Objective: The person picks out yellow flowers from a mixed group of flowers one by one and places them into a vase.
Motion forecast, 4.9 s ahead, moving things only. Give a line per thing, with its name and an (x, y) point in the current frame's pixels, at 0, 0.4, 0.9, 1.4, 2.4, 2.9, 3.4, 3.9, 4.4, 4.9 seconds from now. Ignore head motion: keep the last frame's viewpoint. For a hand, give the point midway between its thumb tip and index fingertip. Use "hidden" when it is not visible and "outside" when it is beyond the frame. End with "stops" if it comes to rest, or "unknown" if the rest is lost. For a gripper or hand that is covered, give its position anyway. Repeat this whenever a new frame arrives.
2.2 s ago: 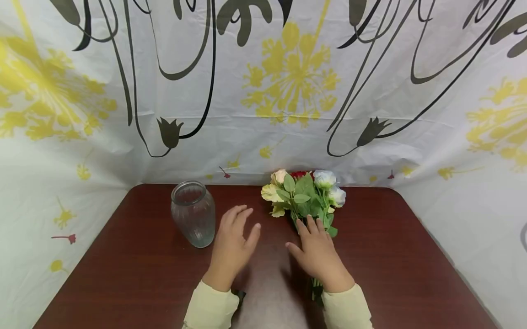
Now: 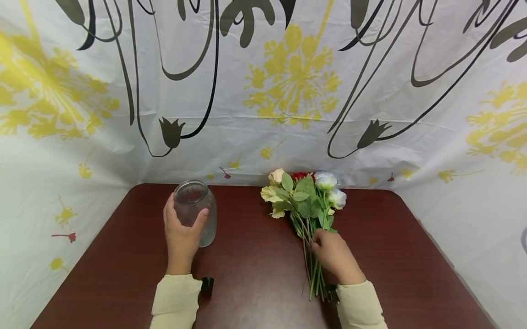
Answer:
peach rose: (277, 176) (289, 150) (337, 148) (356, 170) (347, 189) stops
red chrysanthemum: (299, 175) (299, 175) (299, 175) (299, 175) (299, 175) (299, 175) (299, 175) (299, 175) (297, 174) (304, 156)
right hand: (319, 245) (332, 234) (367, 231) (393, 244) (374, 239) (336, 237) (316, 243) (313, 246) (315, 244) (318, 233)

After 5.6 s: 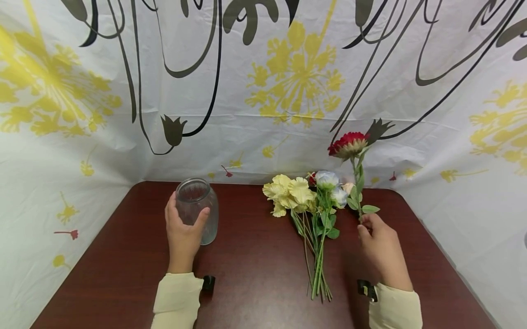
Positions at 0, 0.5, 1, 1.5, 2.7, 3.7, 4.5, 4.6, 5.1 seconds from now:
red chrysanthemum: (348, 145) (365, 156) (366, 173) (365, 188) (370, 193) stops
white rose: (327, 179) (327, 179) (327, 179) (327, 179) (327, 179) (327, 179) (320, 175) (321, 173) (323, 168)
right hand: (365, 223) (390, 228) (399, 238) (397, 247) (344, 231) (328, 243) (329, 237) (330, 235) (333, 233)

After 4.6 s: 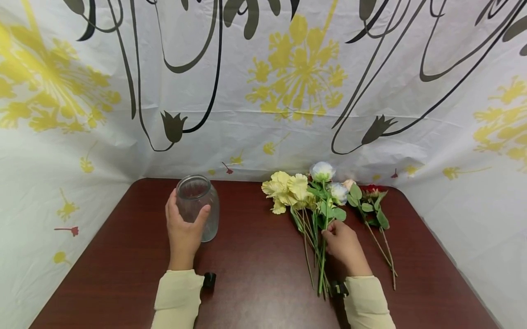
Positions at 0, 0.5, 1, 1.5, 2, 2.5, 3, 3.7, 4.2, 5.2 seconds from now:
white rose: (323, 171) (324, 166) (330, 159) (345, 154) (374, 162) (385, 179) (388, 182) (397, 194) stops
right hand: (331, 233) (334, 230) (341, 226) (364, 225) (401, 231) (411, 241) (413, 244) (402, 238) (354, 227) (330, 233)

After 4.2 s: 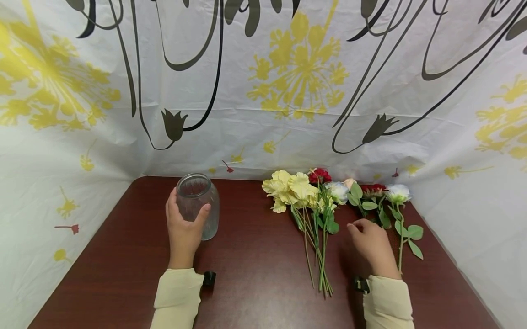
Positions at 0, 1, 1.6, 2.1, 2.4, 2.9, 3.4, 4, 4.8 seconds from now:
clear glass vase: (198, 207) (198, 206) (198, 206) (198, 206) (198, 207) (198, 207) (199, 207) (203, 213) (208, 218)
red carnation: (319, 175) (323, 175) (333, 155) (359, 142) (382, 145) (399, 152) (398, 158) (365, 174) (365, 181)
right hand: (355, 226) (331, 232) (340, 223) (373, 223) (394, 228) (411, 235) (415, 239) (402, 241) (394, 234)

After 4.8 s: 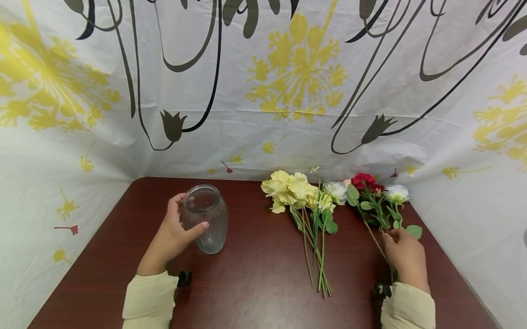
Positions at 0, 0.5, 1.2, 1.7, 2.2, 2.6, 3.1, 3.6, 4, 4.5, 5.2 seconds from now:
grassy sprig with tiny blossoms: (319, 191) (319, 191) (319, 191) (321, 191) (320, 189) (325, 188) (333, 183) (356, 181) (379, 186) (394, 202) (383, 201)
right hand: (392, 234) (352, 226) (321, 239) (323, 243) (330, 238) (340, 232) (351, 226) (375, 225) (396, 229) (415, 241) (403, 239)

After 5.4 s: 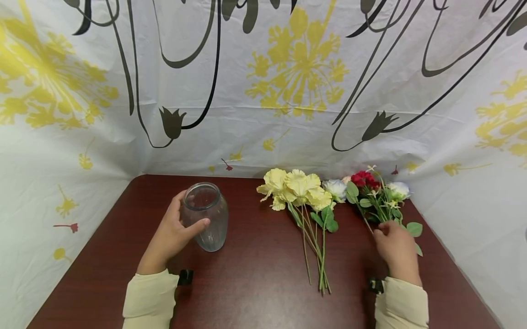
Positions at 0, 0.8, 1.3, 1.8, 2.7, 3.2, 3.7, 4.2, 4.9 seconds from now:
white rose: (334, 189) (334, 189) (334, 189) (331, 184) (341, 161) (369, 160) (395, 167) (387, 175) (385, 176)
right hand: (384, 230) (329, 239) (330, 243) (334, 239) (351, 225) (384, 223) (422, 225) (414, 230) (386, 217)

